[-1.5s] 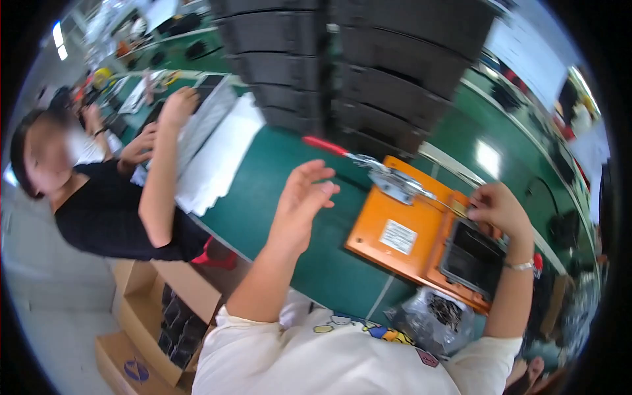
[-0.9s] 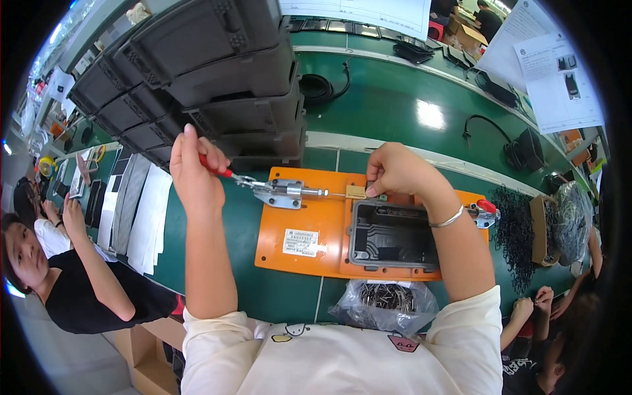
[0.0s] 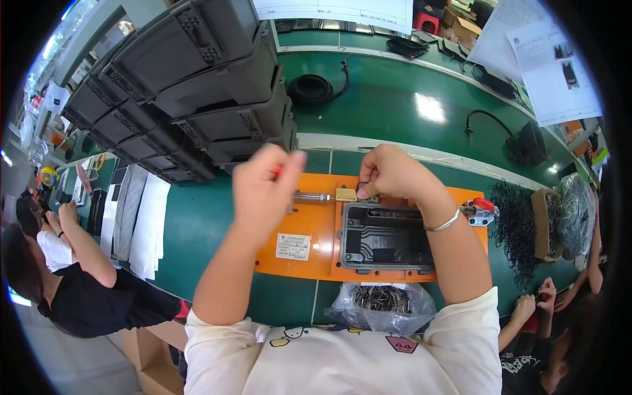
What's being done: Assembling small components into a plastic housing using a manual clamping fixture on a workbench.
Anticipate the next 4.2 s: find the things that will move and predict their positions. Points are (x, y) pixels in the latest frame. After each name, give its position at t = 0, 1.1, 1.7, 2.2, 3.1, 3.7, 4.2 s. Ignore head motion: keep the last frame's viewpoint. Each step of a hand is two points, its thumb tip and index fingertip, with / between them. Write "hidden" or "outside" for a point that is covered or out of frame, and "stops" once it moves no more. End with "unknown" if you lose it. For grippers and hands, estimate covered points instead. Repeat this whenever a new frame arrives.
dark gray plastic housing: (388, 237) (388, 237) (380, 298) (325, 323) (301, 297) (449, 126) (449, 122)
red-handled toggle clamp lever: (276, 173) (202, 195) stops
small gray plastic latch: (364, 192) (360, 191) (341, 235) (292, 284) (233, 271) hidden hidden
left hand: (296, 155)/(284, 174) (350, 233)/(320, 230) (318, 306)/(291, 303) (274, 332)/(255, 339) (254, 296)/(243, 289) outside outside
right hand: (360, 197)/(368, 187) (452, 231)/(464, 233) (446, 268)/(446, 256) (483, 374)/(457, 364) (345, 317)/(361, 292) (473, 128)/(472, 131) (471, 247)/(454, 207)

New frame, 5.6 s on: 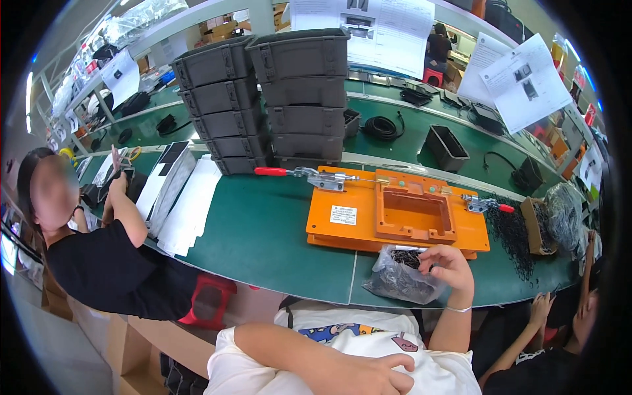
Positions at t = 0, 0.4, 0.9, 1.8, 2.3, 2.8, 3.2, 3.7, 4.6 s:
dark gray plastic housing: (351, 122) (351, 122) (351, 122) (351, 122) (351, 122) (351, 122) (359, 125) (400, 144) (428, 190)
left hand: outside outside outside (419, 387)/(417, 376) (402, 378)/(406, 376) (365, 260)/(371, 245) (360, 251)/(365, 238) (360, 247)/(363, 236) (423, 225)/(425, 218)
right hand: (432, 273)/(423, 257) (438, 265)/(425, 256) (438, 268)/(426, 258) (450, 268)/(436, 261) (447, 265)/(432, 258) (410, 182)/(413, 174) (344, 153)/(337, 133) (426, 155)/(423, 147) (440, 231)/(439, 213)

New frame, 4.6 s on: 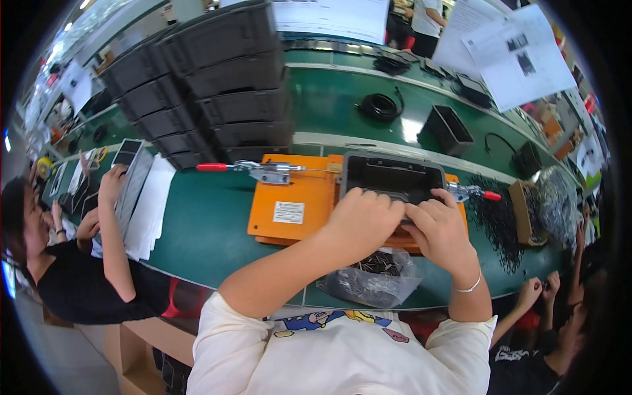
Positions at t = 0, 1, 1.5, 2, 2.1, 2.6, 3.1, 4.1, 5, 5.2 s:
dark gray plastic housing: (392, 184) (377, 203) stops
left hand: (387, 223)/(389, 215) (431, 353)/(436, 341) (408, 329)/(415, 324) (279, 367)/(287, 369) (273, 375)/(268, 369) (285, 380)/(287, 379) (343, 345)/(331, 350) (366, 387)/(383, 374) (374, 387)/(386, 387) (378, 386)/(389, 370)
right hand: (409, 229)/(406, 209) (380, 250)/(392, 226) (381, 253)/(396, 228) (385, 251)/(400, 227) stops

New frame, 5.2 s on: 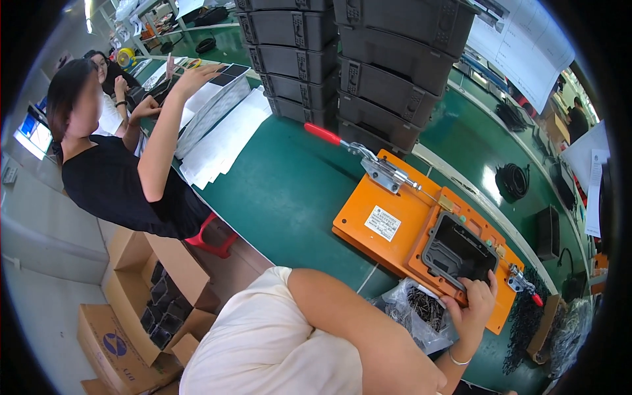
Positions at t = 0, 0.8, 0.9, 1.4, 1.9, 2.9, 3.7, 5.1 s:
small gray plastic latch: hidden hidden hidden hidden hidden (497, 335) (492, 240) (493, 241)
left hand: outside outside outside outside outside outside (454, 309)/(468, 274) (400, 326)/(400, 321)
right hand: (441, 297)/(464, 284) (440, 296)/(461, 284) (440, 296)/(462, 283) (440, 297)/(463, 284) (433, 297)/(453, 281) (499, 330)/(503, 334) (490, 240)/(493, 237) (419, 327)/(420, 321)

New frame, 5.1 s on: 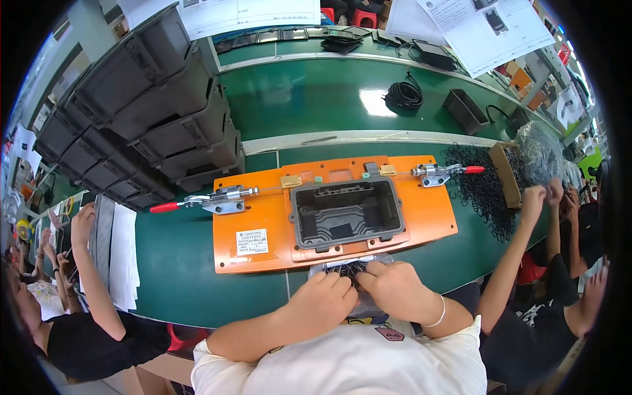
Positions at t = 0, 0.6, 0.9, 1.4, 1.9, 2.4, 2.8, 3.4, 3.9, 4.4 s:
thin metal pin: hidden (396, 197) (391, 170) (389, 170) (388, 170) hidden hidden hidden hidden hidden
thin metal pin: hidden hidden (285, 236) (275, 193) (285, 195) (286, 190) (285, 190) (292, 182) hidden hidden
left hand: (348, 303)/(344, 300) (351, 298)/(351, 289) (287, 238)/(282, 234) (274, 201)/(267, 205) (284, 198)/(278, 208) (285, 195)/(281, 214) (283, 198)/(280, 208) (285, 190)/(287, 181) (308, 218)/(305, 202) (322, 232)/(313, 212)
right hand: (369, 289)/(366, 284) (397, 207)/(396, 201) (399, 168)/(400, 163) (395, 181)/(393, 159) (395, 189)/(393, 164) (393, 190)/(391, 166) (393, 191)/(392, 166) (393, 193)/(391, 167) (384, 190)/(383, 167) (377, 168)/(386, 145)

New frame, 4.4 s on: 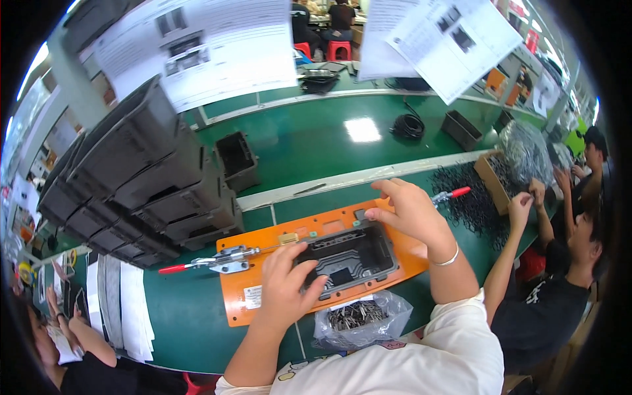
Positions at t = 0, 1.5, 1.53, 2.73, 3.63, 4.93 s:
dark gray plastic housing: (237, 161) (116, 79) (112, 85) (106, 86) stops
left hand: (322, 280)/(312, 264) (320, 265)/(310, 257) (320, 265)/(310, 257) (105, 183)/(110, 174) (111, 179)/(105, 172) (299, 277)/(289, 254)
right hand: (367, 213)/(373, 188) (159, 30)/(171, 2) (127, 51)/(142, 12) (143, 159)/(175, 100) (145, 149)/(183, 106) (462, 224)/(474, 225)

